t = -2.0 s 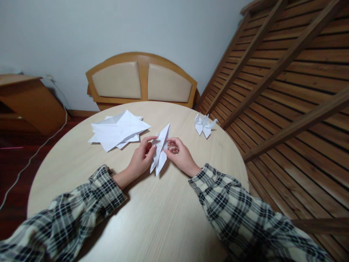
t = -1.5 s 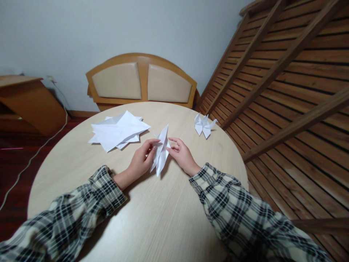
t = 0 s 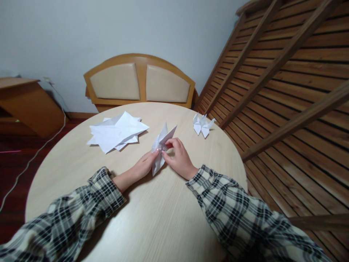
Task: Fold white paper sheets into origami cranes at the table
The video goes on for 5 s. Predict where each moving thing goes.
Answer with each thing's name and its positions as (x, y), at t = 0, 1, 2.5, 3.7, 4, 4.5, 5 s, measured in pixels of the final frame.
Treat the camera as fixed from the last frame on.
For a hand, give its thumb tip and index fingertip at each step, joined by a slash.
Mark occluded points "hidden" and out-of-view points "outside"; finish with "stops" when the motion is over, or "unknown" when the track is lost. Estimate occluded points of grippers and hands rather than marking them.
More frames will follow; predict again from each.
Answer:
creased white origami paper: (161, 148) (157, 147) (157, 148) (156, 146) (158, 150) (161, 154) (150, 141)
left hand: (160, 149)/(164, 156) (153, 145)/(153, 134) (150, 142)/(154, 140) (150, 143)/(150, 145) (153, 147)/(153, 146) (158, 149)/(158, 150) (148, 140)/(148, 140)
right hand: (164, 152)/(165, 146) (167, 151)/(160, 146) (166, 155)/(158, 142) (160, 153)/(162, 142) (167, 151)/(157, 149) (167, 146)/(161, 144) (161, 151)/(159, 137)

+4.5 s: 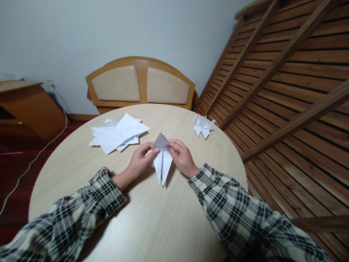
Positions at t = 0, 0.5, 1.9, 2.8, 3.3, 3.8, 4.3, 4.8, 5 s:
creased white origami paper: (162, 155) (151, 142) (151, 136) (160, 139) (159, 143) (159, 141) (158, 141) (124, 135) (110, 133)
left hand: (159, 150)/(159, 151) (149, 141)/(149, 141) (136, 134)/(137, 139) (142, 137)/(140, 138) (147, 145)/(144, 139) (141, 133)/(141, 139) (134, 130)/(133, 140) unknown
right hand: (168, 147)/(162, 145) (162, 151)/(160, 138) (171, 142)/(171, 138) (176, 136)/(178, 147) (176, 137)/(177, 145) unknown

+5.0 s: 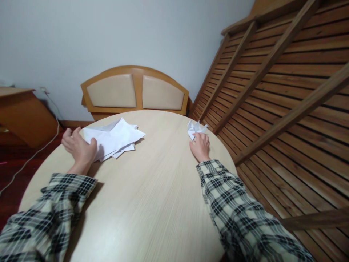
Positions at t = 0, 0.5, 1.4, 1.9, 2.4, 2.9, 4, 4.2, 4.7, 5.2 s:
white paper crane: (200, 131) (199, 131) (190, 132) (152, 149) (153, 152) (152, 151) (153, 154) (154, 153) (159, 151) (160, 153)
left hand: (99, 137)/(88, 138) (150, 155)/(154, 147) (152, 156)/(156, 151) (153, 151)/(154, 149) (153, 151)/(156, 155) (151, 149)/(156, 151) (152, 151)/(156, 153) (152, 151)/(156, 154) (156, 154)/(158, 152) (156, 155)/(158, 157)
right hand: (192, 142)/(193, 135) (199, 139)/(203, 136) (195, 132)/(192, 135) (160, 152)/(158, 156) (164, 150)/(161, 155) (164, 152)/(161, 153) (162, 154)/(160, 155) (163, 151)/(162, 153) (172, 145)/(169, 148) (172, 144)/(170, 150)

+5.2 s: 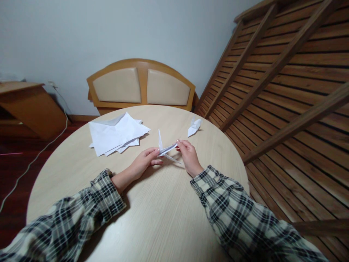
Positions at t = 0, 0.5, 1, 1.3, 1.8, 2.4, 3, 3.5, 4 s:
white paper crane: (166, 150) (160, 146) (164, 143) (165, 143) (166, 143) (162, 145) (162, 143) (160, 146) (157, 154)
left hand: (161, 151)/(163, 154) (157, 145)/(159, 149) (162, 151)/(162, 149) (161, 152)/(160, 146) (160, 151)/(153, 145) (163, 155)/(163, 153) (160, 152)/(159, 155) (155, 145)/(155, 154) (156, 148)/(155, 151)
right hand: (177, 141)/(175, 146) (165, 153)/(166, 154) (163, 152)/(164, 151) (166, 150)/(167, 148) (166, 150)/(167, 148) (165, 152)/(165, 151) (164, 152)/(168, 148) (165, 155)/(159, 154) (163, 156)/(159, 154)

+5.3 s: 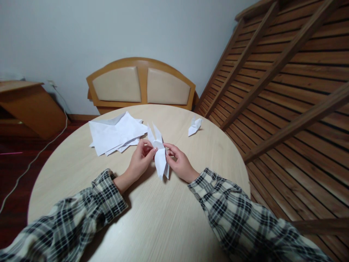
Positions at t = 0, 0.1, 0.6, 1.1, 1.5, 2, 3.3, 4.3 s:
left hand: (157, 148)/(151, 148) (158, 149)/(156, 149) (159, 150)/(158, 153) (159, 151)/(158, 154) (159, 150)/(153, 148) (162, 154)/(161, 145) (159, 154)/(159, 146) (157, 150)/(161, 143)
right hand: (165, 155)/(160, 145) (164, 155)/(159, 145) (163, 156)/(158, 152) (165, 153)/(166, 147) (167, 152)/(164, 149) (165, 153)/(164, 147) (170, 153)/(164, 148) (171, 150)/(175, 139)

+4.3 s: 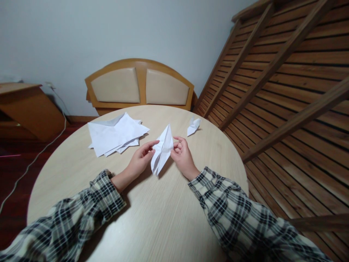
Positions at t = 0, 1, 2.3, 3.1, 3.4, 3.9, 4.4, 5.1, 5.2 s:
left hand: (156, 150)/(159, 143) (161, 154)/(163, 157) (154, 149)/(158, 141) (153, 147)/(157, 143) (154, 147)/(154, 148) (153, 147)/(151, 151) (156, 150)/(155, 144) (154, 150)/(157, 150) (156, 151)/(159, 150)
right hand: (169, 150)/(173, 139) (164, 155)/(163, 147) (167, 153)/(163, 148) (166, 150)/(164, 142) (166, 150)/(168, 136) (166, 152)/(164, 141) (169, 152)/(159, 148) (169, 150)/(163, 149) (169, 147)/(165, 145)

